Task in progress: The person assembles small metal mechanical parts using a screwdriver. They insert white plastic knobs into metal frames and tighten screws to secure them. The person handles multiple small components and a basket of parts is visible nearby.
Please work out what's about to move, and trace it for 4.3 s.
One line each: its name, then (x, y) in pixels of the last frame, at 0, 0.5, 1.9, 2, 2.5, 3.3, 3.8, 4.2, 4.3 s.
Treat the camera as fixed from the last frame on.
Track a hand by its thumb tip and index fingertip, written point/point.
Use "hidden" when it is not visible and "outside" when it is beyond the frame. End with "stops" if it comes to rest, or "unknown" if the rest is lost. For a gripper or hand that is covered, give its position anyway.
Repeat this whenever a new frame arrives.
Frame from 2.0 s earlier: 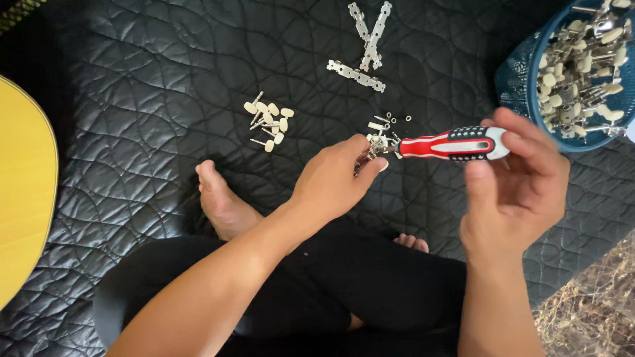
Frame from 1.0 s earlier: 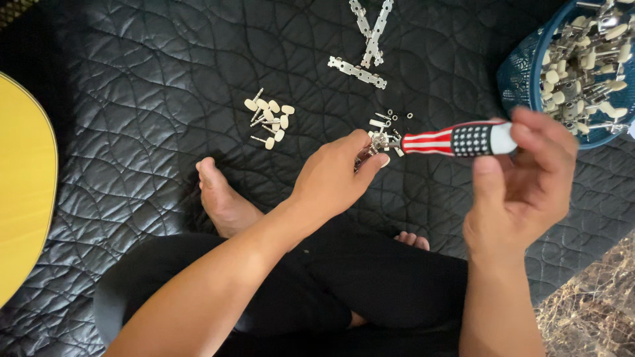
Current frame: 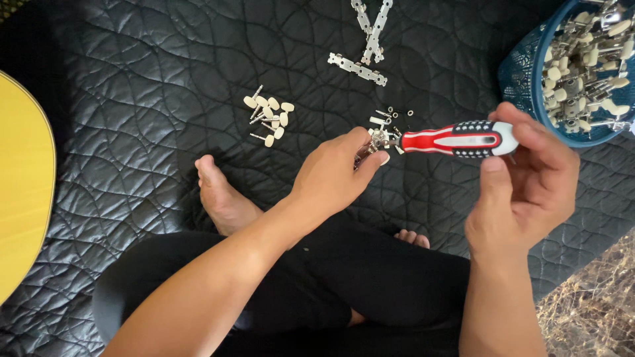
American flag pattern screwdriver: (447, 141) (445, 142) (444, 142) (445, 140) (445, 141) (447, 135) (435, 145) (425, 150) (424, 152)
metal guitar tuner assembly with white knobs: (371, 147) (370, 147) (370, 147) (370, 146) (369, 147) (369, 147) (365, 138) (359, 130) (359, 128)
left hand: (381, 156)/(363, 161) (380, 155)/(362, 161) (380, 155)/(363, 161) (380, 155)/(363, 160) (380, 155)/(363, 159) (380, 155)/(364, 158) (366, 146)/(358, 152) (361, 136)/(353, 145) (362, 135)/(356, 142)
right hand: (494, 156)/(522, 132) (482, 155)/(515, 137) (480, 155)/(514, 140) (484, 153)/(515, 135) (477, 152)/(515, 143) (480, 150)/(521, 125) (451, 152)/(464, 130) (434, 163)/(450, 137) (448, 156)/(442, 146)

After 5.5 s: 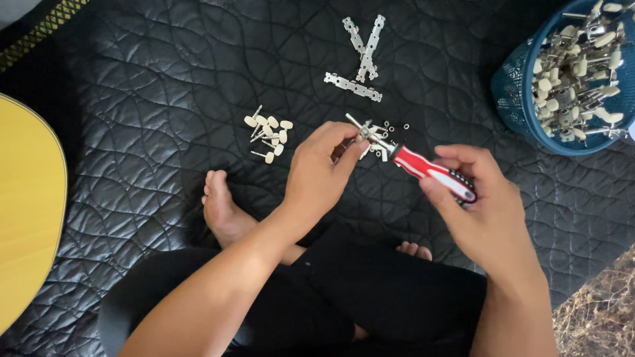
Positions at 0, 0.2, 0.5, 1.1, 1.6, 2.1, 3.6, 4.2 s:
American flag pattern screwdriver: (421, 167) (418, 170) (421, 168) (430, 167) (415, 173) (415, 173) (371, 194) (372, 189)
metal guitar tuner assembly with white knobs: (357, 140) (358, 142) (357, 144) (355, 144) (359, 143) (358, 143) (344, 171) (343, 168)
left hand: (361, 143)/(361, 144) (364, 144)/(363, 144) (367, 149)/(364, 137) (361, 138)/(362, 141) (363, 141)/(368, 145) (362, 143)/(366, 144) (347, 182)/(337, 175) (348, 179)/(335, 173)
right hand: (428, 182)/(439, 153) (439, 178)/(432, 160) (420, 190)/(430, 155) (430, 186)/(437, 160) (414, 188)/(419, 165) (413, 186)/(418, 164) (370, 202)/(370, 191) (377, 208)/(370, 193)

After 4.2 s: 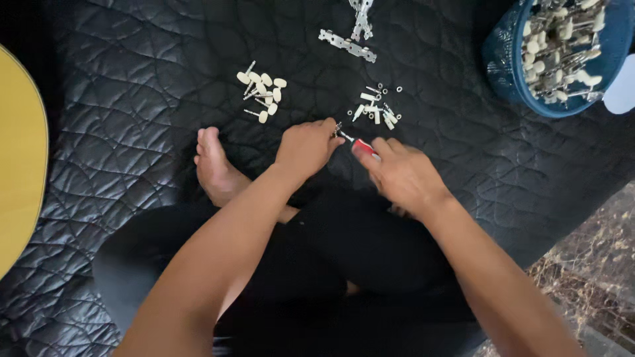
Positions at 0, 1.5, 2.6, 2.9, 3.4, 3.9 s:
American flag pattern screwdriver: (365, 150) (469, 155) (442, 219) (444, 221) (430, 214) (416, 196)
metal guitar tuner assembly with white knobs: (335, 131) (386, 106) (397, 141) (400, 149) (387, 146) (375, 143)
left hand: (340, 142)/(328, 137) (395, 111)/(394, 110) (396, 151)/(388, 151) (400, 156)/(382, 153) (389, 152)/(368, 163) (381, 155)/(358, 161)
right hand: (370, 168)/(363, 153) (461, 180)/(487, 143) (433, 236)/(454, 200) (445, 242)/(452, 201) (437, 220)/(424, 186) (424, 214)/(415, 177)

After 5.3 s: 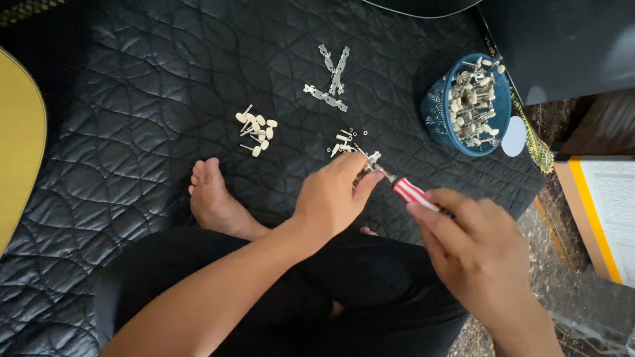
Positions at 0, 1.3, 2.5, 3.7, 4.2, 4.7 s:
American flag pattern screwdriver: (413, 195) (357, 196) (357, 196) (404, 134) stops
metal guitar tuner assembly with white knobs: (366, 169) (330, 181) (326, 181) (349, 148) stops
left hand: (378, 174)/(362, 179) (333, 190)/(322, 188) (331, 190)/(320, 189) (358, 153)/(340, 164) stops
right hand: (420, 217)/(411, 203) (356, 202)/(352, 193) (357, 207)/(348, 192) (436, 142)/(453, 125) (428, 137)/(443, 129) (431, 137)/(440, 122)

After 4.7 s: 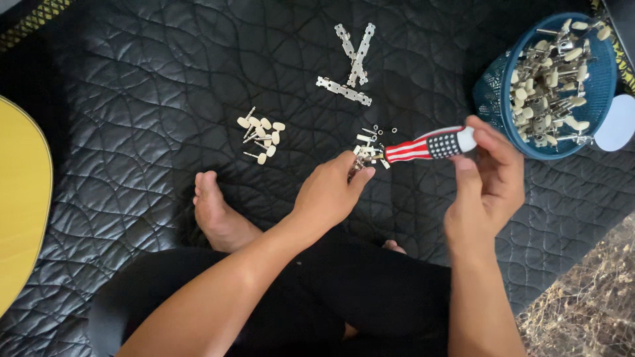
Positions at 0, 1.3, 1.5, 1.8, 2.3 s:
right hand: (464, 156)/(477, 137) (443, 150)/(465, 127) (446, 150)/(461, 138) (444, 147)/(465, 128) (444, 147)/(467, 126)

